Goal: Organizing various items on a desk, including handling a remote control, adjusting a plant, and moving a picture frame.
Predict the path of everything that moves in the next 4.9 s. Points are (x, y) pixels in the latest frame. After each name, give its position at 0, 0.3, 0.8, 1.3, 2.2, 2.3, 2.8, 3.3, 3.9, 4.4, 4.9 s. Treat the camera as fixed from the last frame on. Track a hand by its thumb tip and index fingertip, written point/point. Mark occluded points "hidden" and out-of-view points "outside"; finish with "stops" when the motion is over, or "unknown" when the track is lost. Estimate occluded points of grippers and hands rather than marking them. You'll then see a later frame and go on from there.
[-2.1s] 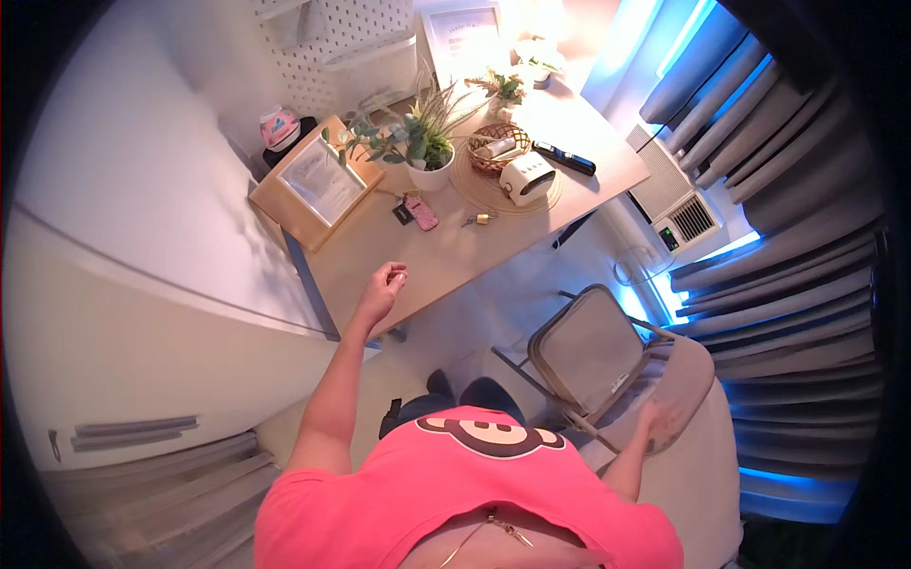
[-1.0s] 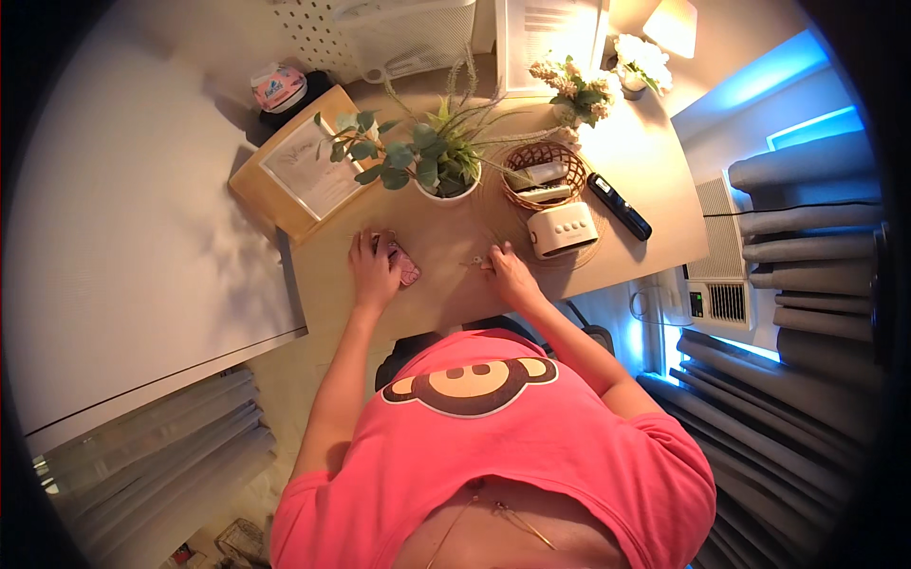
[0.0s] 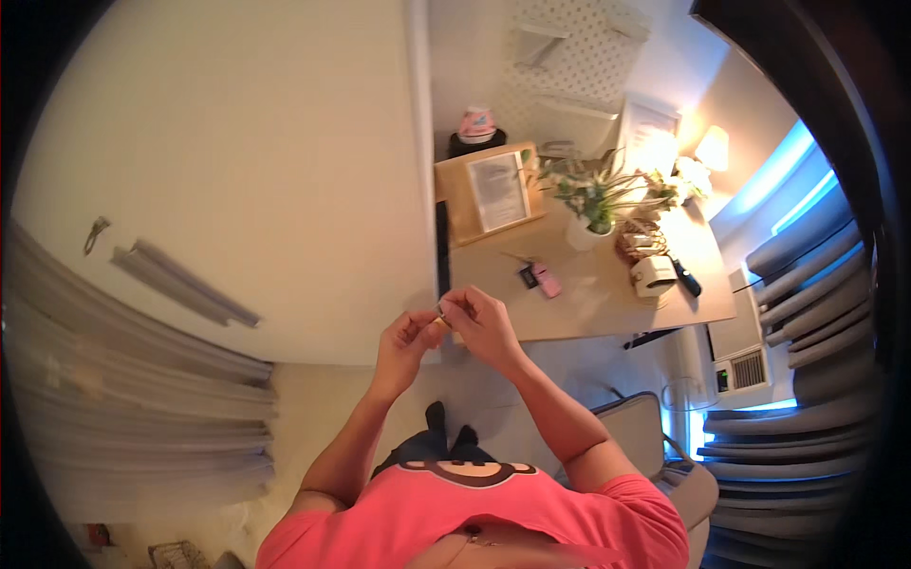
brass padlock: (440, 324) (285, 334) (115, 274) (132, 221) (134, 231) (136, 227) (139, 224) (131, 225) (132, 226) (127, 230) (111, 244)
small padlock key: hidden hidden (123, 280) (141, 241) hidden hidden hidden (155, 239) hidden hidden (162, 303)
metal hasp latch: (95, 235) (95, 235) (95, 235) (105, 228) (116, 215) (116, 215) (117, 213) (121, 215) (116, 219) (112, 224) (96, 239)
left hand: (437, 324)/(439, 314) (308, 341)/(293, 321) (125, 281)/(114, 264) (127, 237)/(117, 214) (146, 240)/(141, 225) (145, 236)/(145, 221) (113, 227)/(114, 218) (119, 214)/(120, 209) (117, 235)/(118, 214) (117, 237)/(117, 219) (100, 252)/(100, 221)
right hand: (447, 306)/(447, 302) (289, 313)/(293, 308) (106, 252)/(115, 243) (117, 199)/(131, 188) (123, 217)/(134, 207) (124, 220)/(140, 207) (137, 235)/(155, 224) (140, 227)/(148, 220) (140, 227)/(153, 217) (132, 234)/(143, 221) (145, 296)/(152, 285)

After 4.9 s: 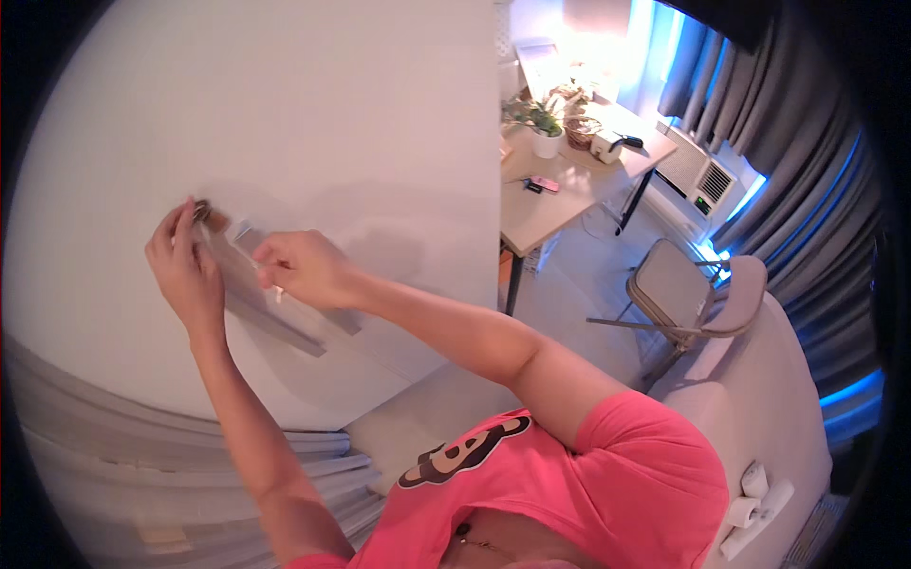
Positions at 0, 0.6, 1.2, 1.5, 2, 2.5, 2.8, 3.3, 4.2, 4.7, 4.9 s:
small padlock key: (276, 292) (596, 200) hidden hidden hidden hidden hidden hidden hidden hidden hidden
green plant in white pot: (542, 128) (542, 128) (542, 128) (537, 133) (541, 147) (519, 124) (518, 113) stops
wooden stand with picture frame: hidden (467, 149) (467, 149) (467, 149) (467, 149) (467, 149) (467, 149) (458, 167) (456, 145) (462, 136) (462, 136)
left hand: (185, 249)/(192, 200) (553, 212)/(564, 200) (529, 186)/(532, 183) (528, 150)/(519, 144) (545, 171)/(542, 162) (529, 136)/(525, 131) (531, 129)/(524, 124) (452, 189)/(431, 195) (433, 175)/(426, 181) (529, 198)/(515, 180) (535, 217)/(529, 198)
right hand: (265, 272)/(267, 264) (592, 183)/(591, 186) (552, 132)/(551, 132) (561, 143)/(561, 139) (551, 145)/(543, 135) (532, 133)/(522, 124) (527, 120)/(522, 116) (544, 136)/(543, 126) (505, 158)/(502, 146) (542, 207)/(544, 198) (539, 209)/(537, 207)

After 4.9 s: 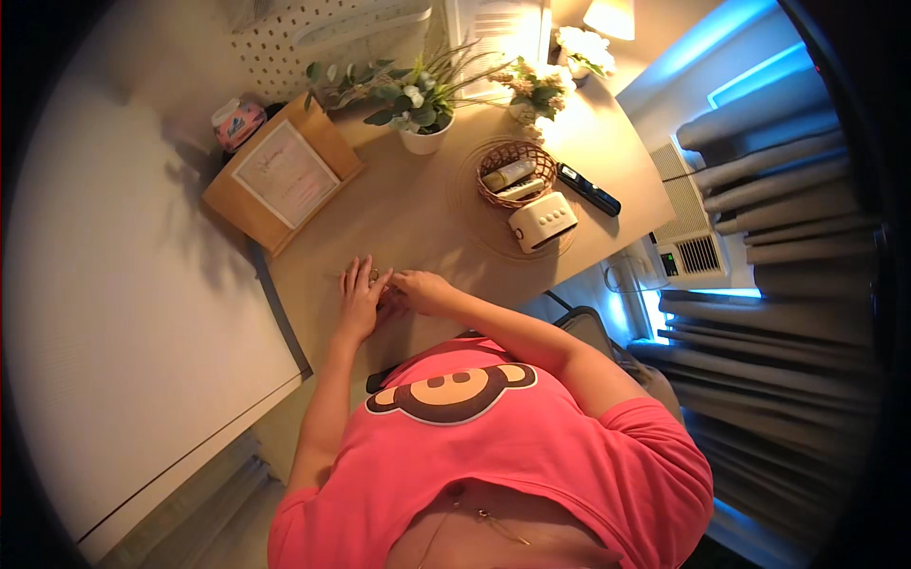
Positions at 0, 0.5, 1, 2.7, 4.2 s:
keys with pink and black tags: (384, 292) (372, 311) (360, 306) stops
white speaker clock: (542, 222) (547, 221) (541, 221) (522, 235) (516, 228)
wicker basket with items: (515, 174) (515, 174) (515, 174) (495, 178) (499, 180)
black remote control: (588, 191) (588, 191) (588, 191) (584, 192) (497, 140)
left hand: (390, 302)/(389, 271) (376, 285)/(372, 263) (523, 262)/(502, 211) (500, 270)/(484, 223) (460, 184)/(459, 173)
right hand: (394, 299)/(398, 287) (539, 244)/(537, 240) (555, 216)/(560, 208) (585, 208)/(595, 184) (495, 162)/(476, 147)

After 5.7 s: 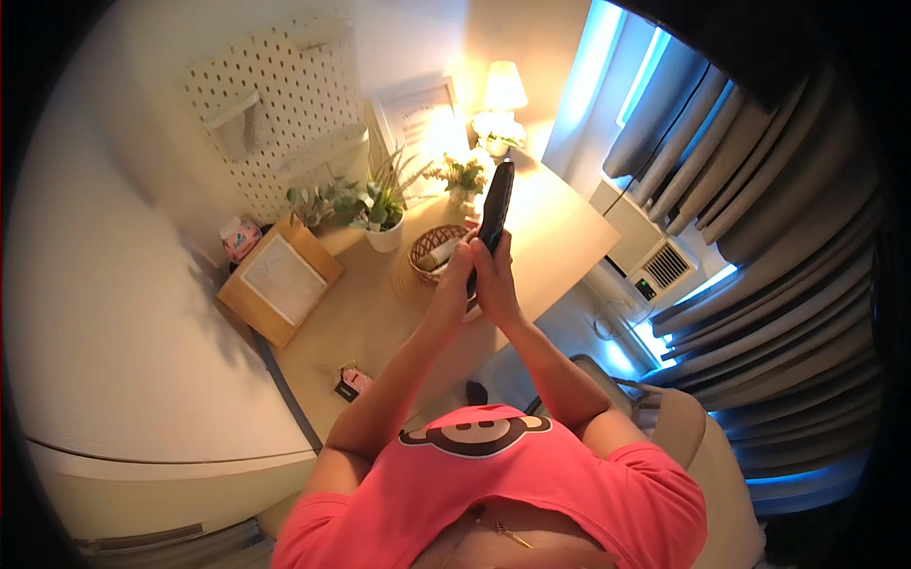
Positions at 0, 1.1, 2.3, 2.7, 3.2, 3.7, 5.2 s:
black remote control: (491, 225) (548, 234) (669, 146) (688, 133) (684, 123) (678, 121) (394, 270)
left hand: (463, 246)/(482, 235) (539, 298)/(530, 254) (514, 281)/(511, 252) (513, 286)/(513, 260) (501, 290)/(503, 265) (497, 291)/(500, 267) (379, 272)/(413, 256)
right hand: (473, 242)/(477, 227) (579, 173)/(558, 176) (656, 93)/(654, 106) (674, 80)/(674, 97) (667, 77)/(670, 94) (663, 81)/(668, 91) (430, 287)/(433, 283)

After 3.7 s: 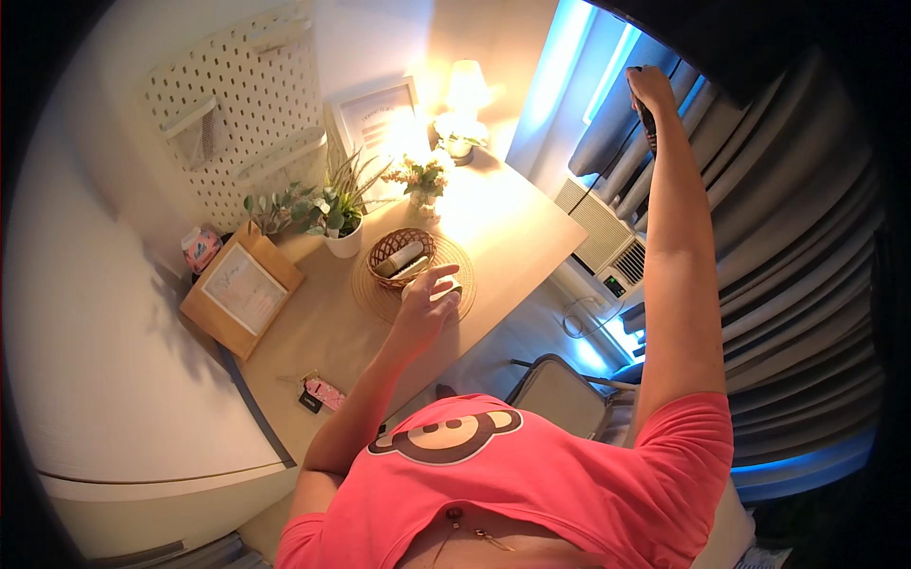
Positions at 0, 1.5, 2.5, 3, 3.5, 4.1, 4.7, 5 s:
black remote control: (645, 117) (348, 278) (335, 335) (323, 336) (302, 354) (314, 336) (341, 331) (335, 326)
black battery cover: hidden (370, 313) (363, 360) (351, 358) (391, 341) (381, 349) stops
small battery: hidden hidden hidden hidden (338, 369) (345, 361) (367, 361) (367, 341)
small battery: hidden hidden hidden hidden (333, 375) (336, 367) (358, 371) (352, 357)
left hand: (454, 297)/(457, 271) (332, 281)/(368, 263) (348, 335)/(352, 330) (349, 349)/(333, 335) (321, 351)/(311, 350) (300, 342)/(319, 322) (330, 333)/(351, 333) (319, 326)/(344, 316)
right hand: (630, 76)/(635, 87) (385, 295)/(389, 291) (364, 357)/(368, 344) (359, 373)/(356, 349) (394, 357)/(403, 338) (356, 353)/(350, 344) (369, 362)/(368, 346) (373, 338)/(371, 325)

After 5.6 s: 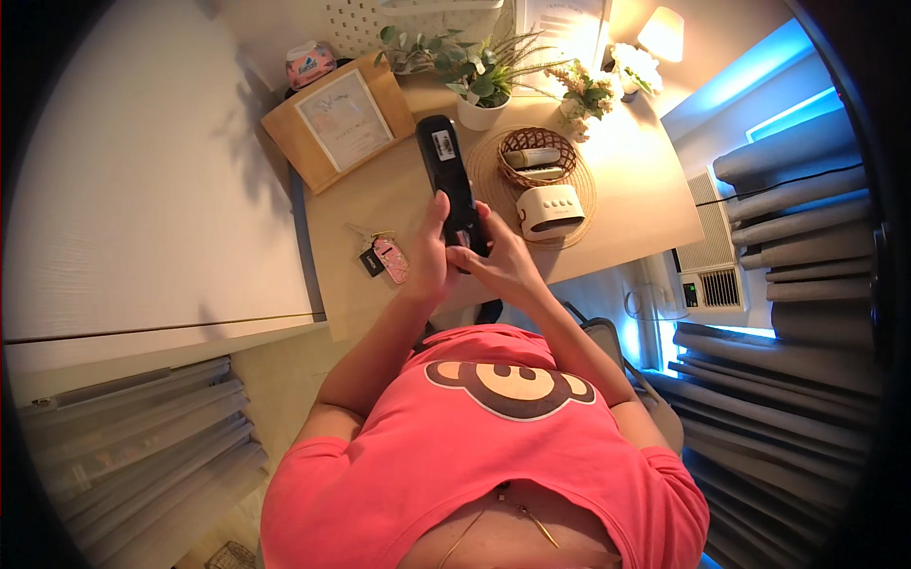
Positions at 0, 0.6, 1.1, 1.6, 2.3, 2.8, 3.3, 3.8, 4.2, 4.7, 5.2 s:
black remote control: (451, 192) (453, 181) (461, 192) (474, 193) (463, 200) (473, 209) (478, 226) (478, 229) (482, 223) (479, 217) (475, 213)
small battery: (463, 240) (468, 231) (473, 239) (471, 240) (470, 241) (473, 245) (477, 255) (476, 254) (479, 253) (476, 248) (490, 238)
left hand: (431, 194)/(466, 189) (440, 192)/(466, 190) (453, 196)/(469, 198) (471, 207)/(477, 203) (454, 195)/(475, 203) (457, 200)/(485, 220) (465, 211)/(492, 232) (464, 213)/(492, 230) (468, 211)/(493, 231) (461, 203)/(486, 220) (456, 198)/(484, 211)
right hand: (451, 252)/(468, 219) (467, 241)/(483, 227) (472, 243)/(485, 243) (486, 235)/(479, 234) (490, 249)/(484, 243) (488, 285)/(472, 262) (496, 288)/(474, 269) (490, 285)/(479, 270) (490, 291)/(480, 271) (490, 288)/(477, 262) (504, 270)/(494, 248)

